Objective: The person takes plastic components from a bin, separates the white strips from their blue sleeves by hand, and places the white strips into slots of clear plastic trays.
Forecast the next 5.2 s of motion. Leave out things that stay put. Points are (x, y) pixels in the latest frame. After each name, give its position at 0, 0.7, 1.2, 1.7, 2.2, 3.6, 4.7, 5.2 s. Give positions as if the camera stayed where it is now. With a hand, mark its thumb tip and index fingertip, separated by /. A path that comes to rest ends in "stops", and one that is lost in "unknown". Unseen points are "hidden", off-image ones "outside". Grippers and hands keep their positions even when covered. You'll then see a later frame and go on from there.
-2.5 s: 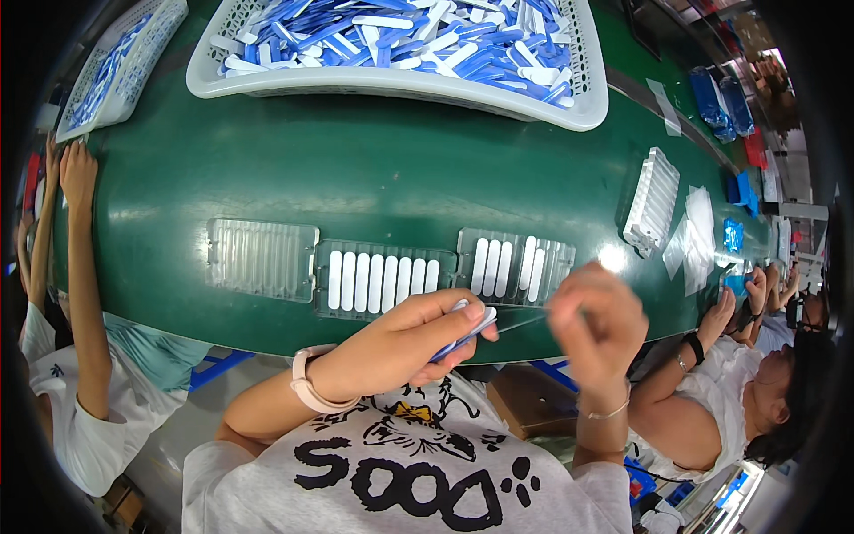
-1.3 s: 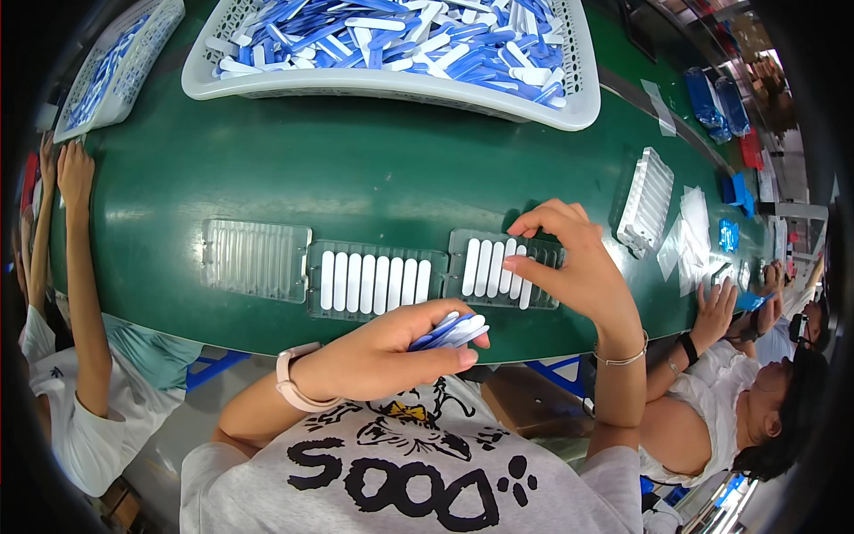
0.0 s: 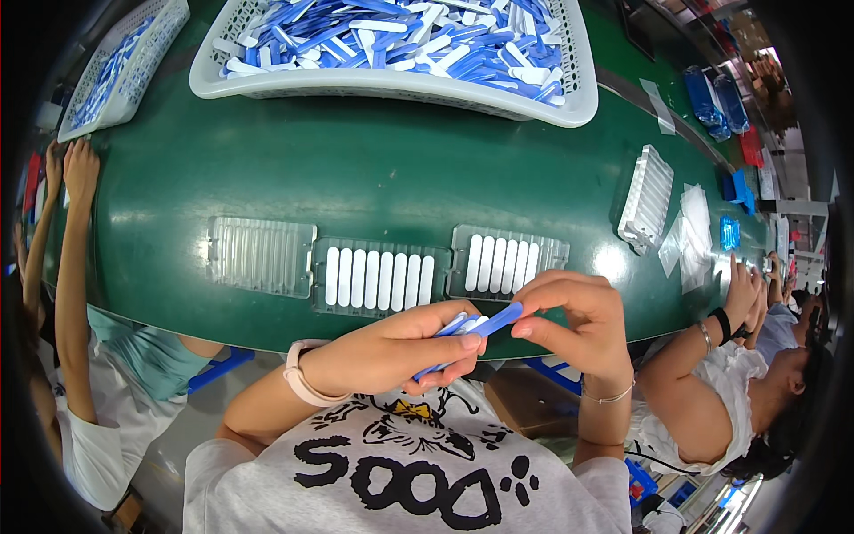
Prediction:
bunch of blue and white strips: (451, 339) (466, 354) (461, 328) (458, 328) (462, 312) (405, 303) (218, 277) (337, 299)
clear slotted plastic tray: (508, 266) (508, 266) (508, 266) (508, 266) (508, 266) (510, 265) (546, 288) (616, 282)
clear slotted plastic tray: (380, 279) (380, 279) (380, 279) (380, 279) (380, 279) (380, 279) (417, 287) (547, 294)
clear slotted plastic tray: (262, 256) (262, 256) (262, 256) (262, 256) (262, 256) (262, 256) (293, 261) (433, 276)
white plastic strip: (495, 322) (549, 269) (545, 260) (545, 260) (545, 260) (545, 260) hidden hidden
white plastic strip: hidden hidden hidden (496, 326) (509, 318) (551, 271) hidden hidden
left hand: (481, 335)/(476, 353) (483, 364)/(502, 361) (484, 326)/(496, 301) (481, 319)/(504, 311) (487, 314)/(485, 325) (423, 326)/(444, 307) (219, 291)/(231, 264) (333, 318)/(353, 291)
right hand: (514, 330)/(514, 314) (562, 256)/(566, 251) (530, 318)/(536, 285) (523, 315)/(531, 310) (534, 317)/(526, 303) (545, 278)/(561, 239) (476, 330)/(475, 259) (580, 319)/(581, 267)

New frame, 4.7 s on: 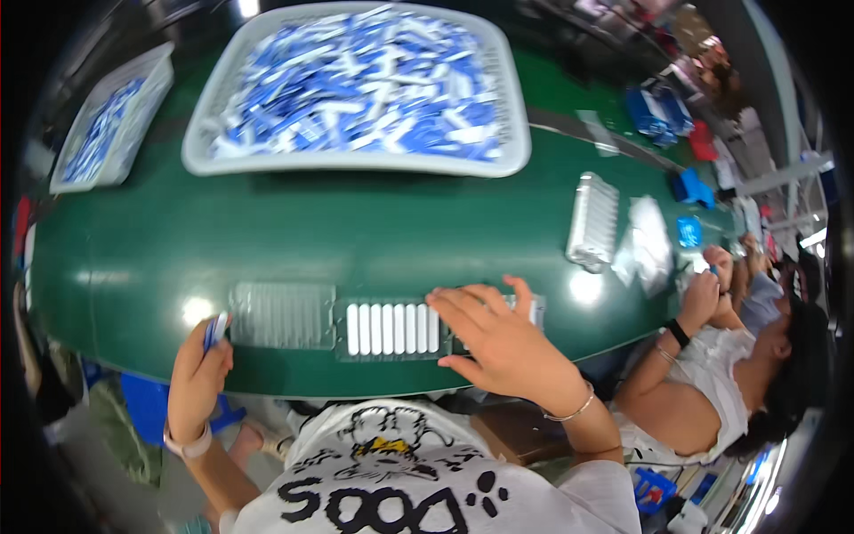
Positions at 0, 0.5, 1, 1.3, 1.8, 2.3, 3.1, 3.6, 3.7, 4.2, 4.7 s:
bunch of blue and white strips: (215, 331) (324, 346) (414, 381) (395, 360) (224, 309) (147, 332) (361, 304) (403, 311) (406, 299) (467, 327) (473, 342)
clear slotted plastic tray: (507, 318) (577, 302) (621, 292) stops
clear slotted plastic tray: (392, 328) (510, 323) (573, 318) stops
clear slotted plastic tray: (283, 315) (406, 318) (492, 335) stops
clear slotted plastic tray: (594, 222) (594, 222) (595, 229) (539, 228) (372, 329) (343, 317) (351, 325) (357, 330) stops
clear slotted plastic tray: hidden hidden hidden hidden (321, 331) (243, 326) (256, 326) stops
white plastic strip: hidden hidden hidden hidden hidden hidden hidden (474, 317) (481, 337) (511, 374) (527, 344)
left hand: (217, 343)/(226, 319) (323, 363)/(338, 339) (408, 395)/(428, 356) (388, 379)/(414, 335) (229, 315)/(238, 278) (144, 324)/(144, 291) (358, 273)/(377, 270) (400, 257)/(415, 289) (419, 282)/(429, 324) (505, 334)/(493, 356) (500, 344)/(500, 364)
right hand: (450, 363)/(440, 301) (548, 341)/(541, 295) (601, 222)/(575, 206) (580, 232)/(553, 193) (394, 367)/(366, 299) (269, 364)/(236, 276) (376, 367)/(349, 364) (471, 349)/(486, 350) (476, 376)/(487, 381) (493, 402)/(512, 379) (548, 337)/(552, 320)

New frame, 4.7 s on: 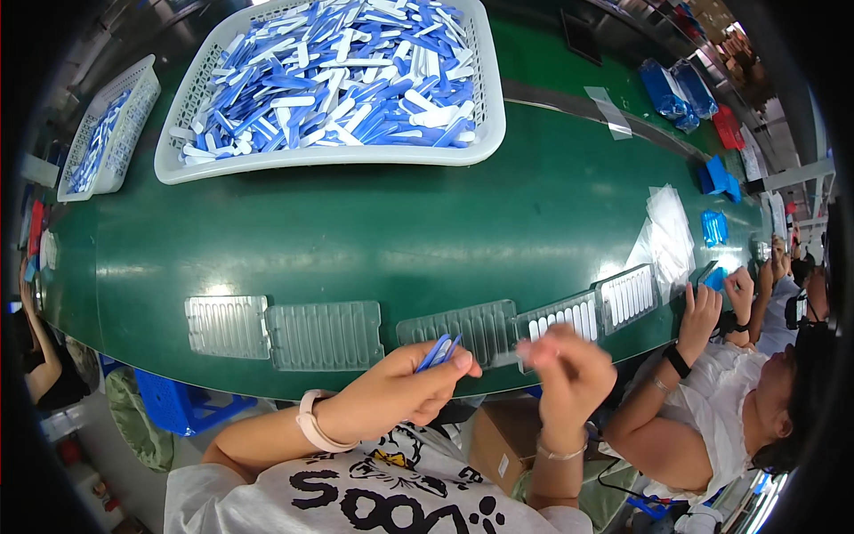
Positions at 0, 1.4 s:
bunch of blue and white strips: (438, 354) (408, 378)
white plastic strip: (504, 358) (495, 337)
left hand: (465, 359)/(469, 379) (422, 362)/(443, 377)
right hand: (525, 353)/(530, 334) (522, 326)/(529, 324)

